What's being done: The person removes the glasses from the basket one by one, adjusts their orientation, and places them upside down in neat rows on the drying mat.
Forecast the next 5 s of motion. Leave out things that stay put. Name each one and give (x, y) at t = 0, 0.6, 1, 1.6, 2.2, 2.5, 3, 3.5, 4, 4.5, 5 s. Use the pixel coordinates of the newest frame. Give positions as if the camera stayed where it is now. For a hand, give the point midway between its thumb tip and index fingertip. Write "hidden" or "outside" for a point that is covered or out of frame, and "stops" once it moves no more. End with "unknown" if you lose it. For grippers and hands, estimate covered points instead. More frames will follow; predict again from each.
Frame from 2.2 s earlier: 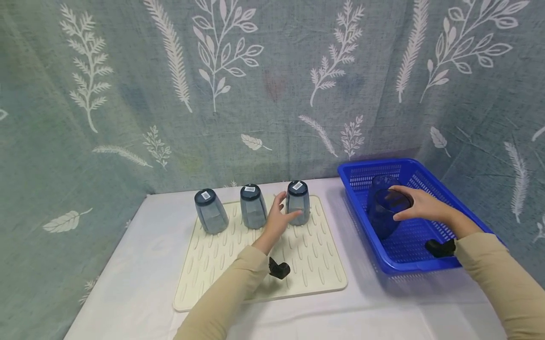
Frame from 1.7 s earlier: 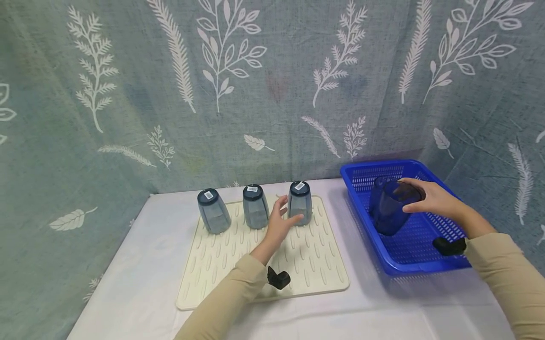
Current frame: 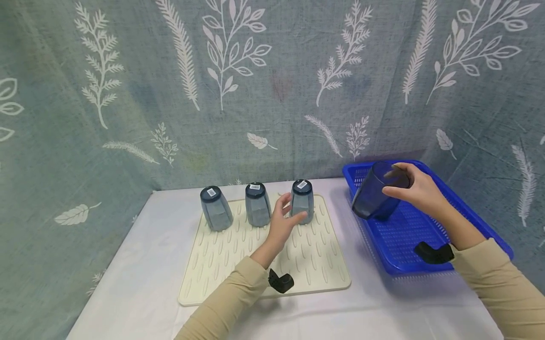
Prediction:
translucent blue-gray drinking glass: (376, 191) (356, 193) (346, 196) (332, 200) (322, 204) (317, 206) (310, 207) (302, 206) (299, 207) (295, 207) (292, 209)
left hand: (287, 202) (287, 201) (285, 203) (282, 206) (280, 210) (280, 211) (282, 209) (274, 210) (268, 208) (263, 207) (258, 204)
right hand: (377, 177) (363, 177) (357, 179) (343, 185) (331, 192) (327, 195) (320, 197) (313, 197) (309, 197) (304, 199) (298, 205)

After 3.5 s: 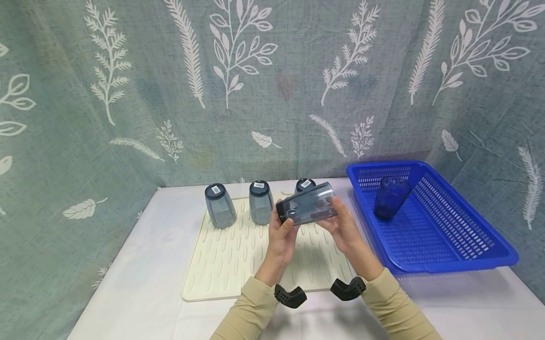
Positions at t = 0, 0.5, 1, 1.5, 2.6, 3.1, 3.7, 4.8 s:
translucent blue-gray drinking glass: (306, 205) (303, 205) (299, 206) (296, 207) (293, 210) (290, 212) (286, 215) (262, 221)
left hand: (278, 208) (272, 206) (268, 205) (262, 202) (261, 198) (260, 199) (259, 199) (240, 201)
right hand: (317, 196) (313, 196) (308, 197) (302, 203) (297, 214) (294, 219) (291, 221) (303, 212)

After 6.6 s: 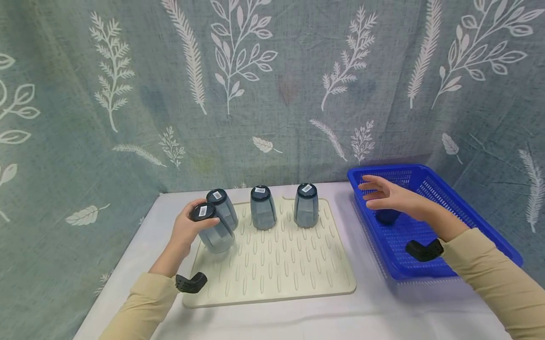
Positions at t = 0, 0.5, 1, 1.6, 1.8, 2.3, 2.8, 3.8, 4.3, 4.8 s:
translucent blue-gray drinking glass: (212, 229) (211, 235) (217, 237) (225, 238) (227, 239) (230, 240) (234, 241) stops
left hand: (202, 209) (200, 214) (207, 218) (215, 218) (218, 219) (222, 220) stops
right hand: (353, 190) (368, 181) (384, 176) (398, 176) (401, 177) (403, 181) (399, 186) (391, 189) (388, 190) (386, 191)

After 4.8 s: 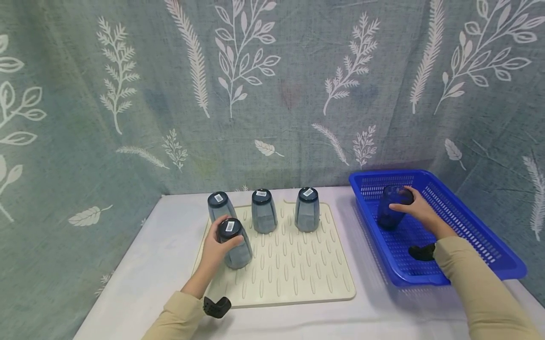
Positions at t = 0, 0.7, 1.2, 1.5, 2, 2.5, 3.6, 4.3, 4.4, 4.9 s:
translucent blue-gray drinking glass: (393, 207) (396, 208) (404, 203) (407, 200) (405, 192) (401, 188) (363, 201) (346, 206) (344, 208) (333, 215)
left hand: (225, 224) (223, 224) (217, 220) (206, 214) (200, 206) (213, 202) (238, 206) (248, 211) (251, 213) (266, 221)
right hand: (387, 195) (390, 194) (399, 187) (401, 183) (401, 173) (399, 168) (358, 179) (340, 186) (338, 188) (328, 195)

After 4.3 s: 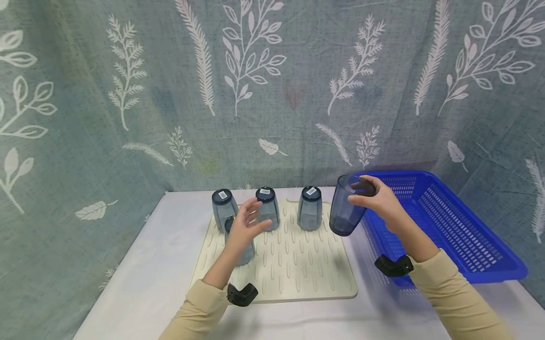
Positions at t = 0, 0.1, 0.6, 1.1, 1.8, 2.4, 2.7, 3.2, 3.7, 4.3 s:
translucent blue-gray drinking glass: (350, 205) (348, 207) (337, 213) (329, 218) (322, 224) (315, 225) (313, 226) (312, 225) (308, 223) (304, 221)
left hand: (252, 209) (255, 211) (270, 219) (279, 224) (289, 232) (294, 238) (294, 236) (293, 235) (287, 232) (281, 227)
right hand: (344, 185) (342, 187) (332, 194) (323, 200) (317, 206) (312, 209) (312, 208) (312, 207) (311, 206) (313, 211)

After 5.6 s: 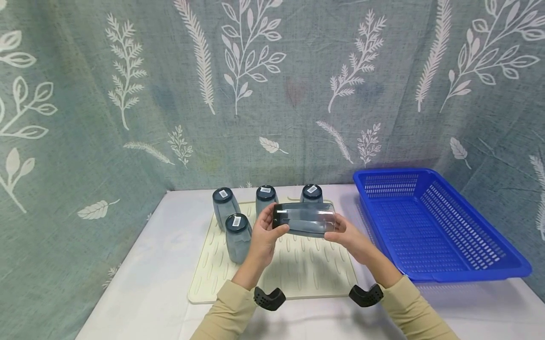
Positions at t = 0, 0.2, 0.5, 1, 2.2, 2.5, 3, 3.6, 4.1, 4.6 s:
translucent blue-gray drinking glass: (304, 219) (304, 219) (304, 220) (302, 220) (290, 225) (288, 228) (290, 236) (292, 237) stops
left hand: (273, 213) (274, 214) (274, 214) (272, 211) (277, 210) (280, 213) (284, 217) (286, 219) stops

